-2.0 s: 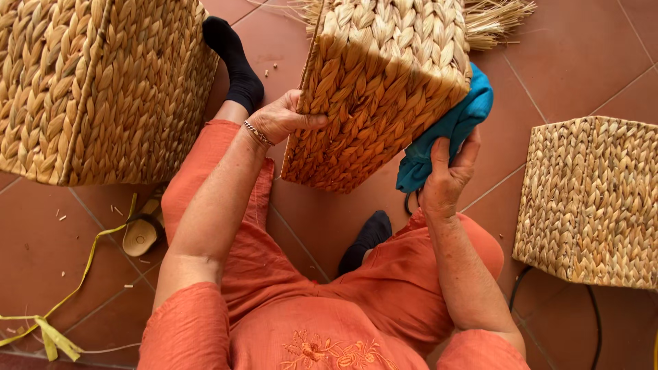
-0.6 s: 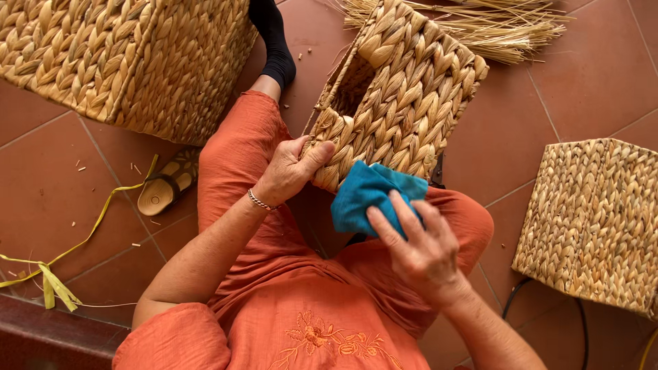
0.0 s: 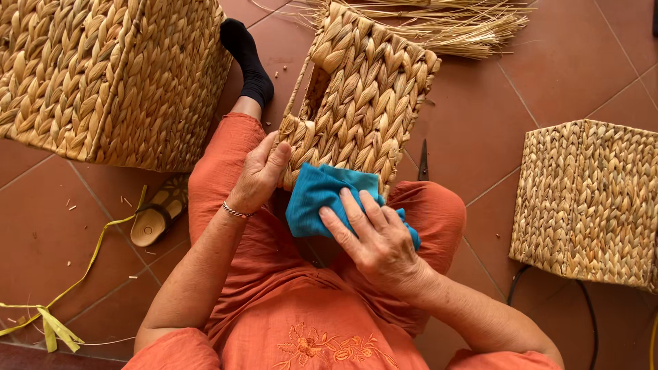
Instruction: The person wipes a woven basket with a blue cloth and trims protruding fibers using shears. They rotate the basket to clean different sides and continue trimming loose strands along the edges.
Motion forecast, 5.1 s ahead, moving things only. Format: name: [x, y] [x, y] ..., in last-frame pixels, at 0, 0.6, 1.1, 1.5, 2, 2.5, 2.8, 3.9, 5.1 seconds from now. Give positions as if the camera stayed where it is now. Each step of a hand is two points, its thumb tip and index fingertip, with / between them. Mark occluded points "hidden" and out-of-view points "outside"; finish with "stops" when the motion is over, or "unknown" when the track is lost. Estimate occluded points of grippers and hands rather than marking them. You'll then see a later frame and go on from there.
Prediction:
small rectangular woven basket: [358, 103] [355, 117] [339, 173] [344, 182] [334, 179] [360, 163] [371, 168] [373, 177] [365, 160]
blue cloth: [334, 203] [355, 117] [409, 112] [420, 107] [398, 127] [336, 264] [355, 267] [356, 261] [369, 128]
left hand: [283, 146]/[294, 138] [284, 152]/[294, 148] [270, 224]/[283, 205] [288, 217]/[302, 181] [322, 184]/[328, 163] [333, 175]/[341, 179] [345, 188]/[354, 192] [343, 190]/[350, 176] [312, 185]/[329, 188]
right hand: [348, 227]/[329, 206] [380, 149]/[361, 125] [430, 152]/[423, 121] [419, 142]/[435, 115] [412, 160]/[409, 140] [352, 292]/[348, 227] [368, 290]/[367, 202] [383, 275]/[358, 199] [392, 146]/[389, 128]

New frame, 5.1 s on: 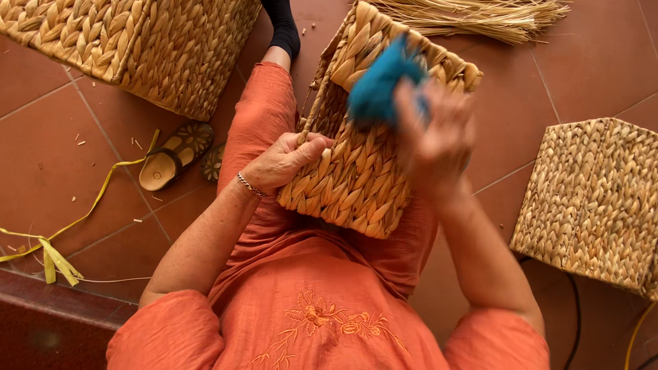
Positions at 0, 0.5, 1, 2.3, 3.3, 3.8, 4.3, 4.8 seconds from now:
small rectangular woven basket: [375, 123] [377, 108] [367, 117] [366, 131] [366, 163] [398, 94] [382, 104] [375, 115]
blue cloth: [386, 84] [354, 209] [365, 130] [439, 22] [493, 118] [505, 118] [449, 134] [388, 148]
left hand: [319, 142]/[335, 149] [315, 123]/[336, 107] [309, 111]/[329, 94] [340, 40]/[363, 68] [333, 81]/[366, 107] [350, 96]/[370, 112] [323, 137]/[343, 125] [312, 158]/[311, 169]
right hand: [406, 106]/[407, 85] [368, 223]/[360, 206] [374, 155]/[376, 130] [433, 60]/[458, 18] [497, 118]/[495, 97] [489, 136]/[513, 105] [434, 159]/[461, 132] [381, 168]/[399, 143]

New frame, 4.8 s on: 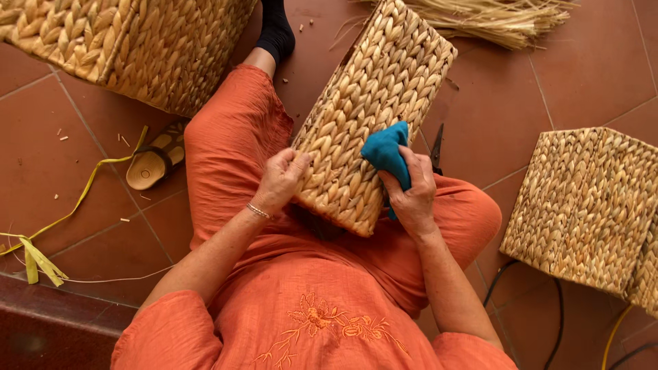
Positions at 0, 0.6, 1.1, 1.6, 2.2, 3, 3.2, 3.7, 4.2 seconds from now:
small rectangular woven basket: [372, 115] [362, 130] [360, 131] [347, 142] [346, 146] [352, 133] [356, 126] [345, 122] [344, 121]
blue cloth: [388, 152] [405, 65] [323, 195] [381, 68] [427, 68] stops
black-handled metal shears: [437, 156] [437, 156] [437, 156] [437, 156] [431, 173] [425, 173] [424, 166] [435, 180] [405, 184]
left hand: [307, 157]/[307, 167] [291, 170]/[294, 177] [292, 165]/[299, 180] [293, 168]/[308, 178] [299, 178]/[309, 184] [323, 151]/[319, 147] [317, 135]/[303, 113] [380, 134]/[374, 127] [375, 125]/[372, 127]
right hand: [378, 169]/[397, 144] [405, 89]/[415, 69] [326, 202]/[321, 197] [370, 85]/[389, 54] [410, 186]/[429, 182] [411, 194]/[425, 187] [409, 177]/[428, 168] [441, 202]/[411, 184] [426, 199]/[383, 194]

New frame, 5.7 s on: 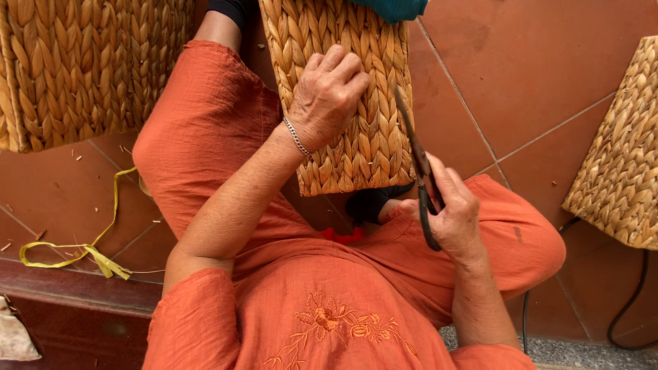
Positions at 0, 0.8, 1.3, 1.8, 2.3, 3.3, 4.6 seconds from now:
small rectangular woven basket: [344, 82] [342, 82] [346, 80] [343, 72] [325, 38] [325, 38] [343, 31]
blue cloth: [396, 8] [396, 8] [396, 8] [396, 8] [396, 8] [343, 149] [338, 162]
black-handled metal shears: [422, 170] [410, 134] [447, 125] [458, 101] [469, 91] [472, 76] [391, 34]
left hand: [356, 77]/[360, 76] [347, 63]/[353, 61] [280, 68]/[275, 59] [290, 71]/[312, 83] [305, 39]/outside [347, 178]/[339, 130] outside
right hand: [403, 206]/[424, 155] [404, 165]/[424, 122] [424, 150]/[460, 114] [435, 131]/[467, 93] [444, 118]/[479, 80] [442, 104]/[478, 66] [382, 83]/[410, 21]

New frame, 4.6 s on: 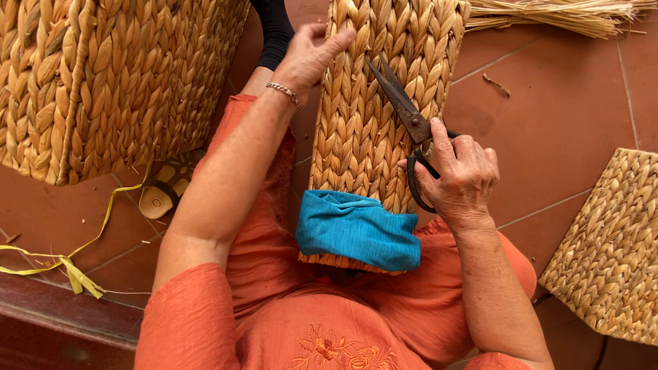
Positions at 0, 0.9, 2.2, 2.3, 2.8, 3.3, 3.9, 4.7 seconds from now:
black-handled metal shears: [417, 125] [414, 116] [412, 143] [411, 142] [402, 142] [412, 137] [402, 145] [408, 141]
left hand: [356, 34]/[323, 18] [356, 47]/[362, 42] [349, 96]/[352, 73] [349, 97]/[352, 72] [349, 99]/[353, 66] [346, 100]/[351, 69] [348, 99]/[351, 63] [349, 113]/[352, 98]
right hand: [402, 162]/[436, 120] [397, 156]/[431, 109] [403, 176]/[430, 135] [402, 177]/[426, 135] [396, 176]/[416, 135] [403, 171]/[428, 129] [399, 176]/[416, 137] [404, 172]/[423, 130]

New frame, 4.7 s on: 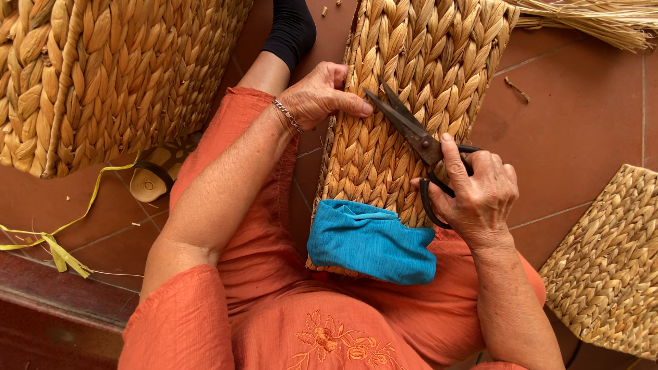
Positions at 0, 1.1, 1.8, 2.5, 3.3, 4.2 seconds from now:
small rectangular woven basket: [405, 125] [397, 135] [380, 140] [386, 141] [389, 147] [378, 146]
black-handled metal shears: [427, 146] [542, 137] [478, 210] [472, 223] [482, 218] [449, 203]
left hand: [367, 109]/[370, 92] [377, 88]/[376, 76] [346, 148]/[353, 134] [347, 136]/[360, 135] [386, 138]/[381, 133] [393, 129]/[408, 128]
right hand: [418, 177]/[445, 137] [527, 147]/[537, 136] [465, 242]/[491, 210] [497, 255]/[480, 227] [461, 253]/[498, 224] [450, 229]/[465, 206]

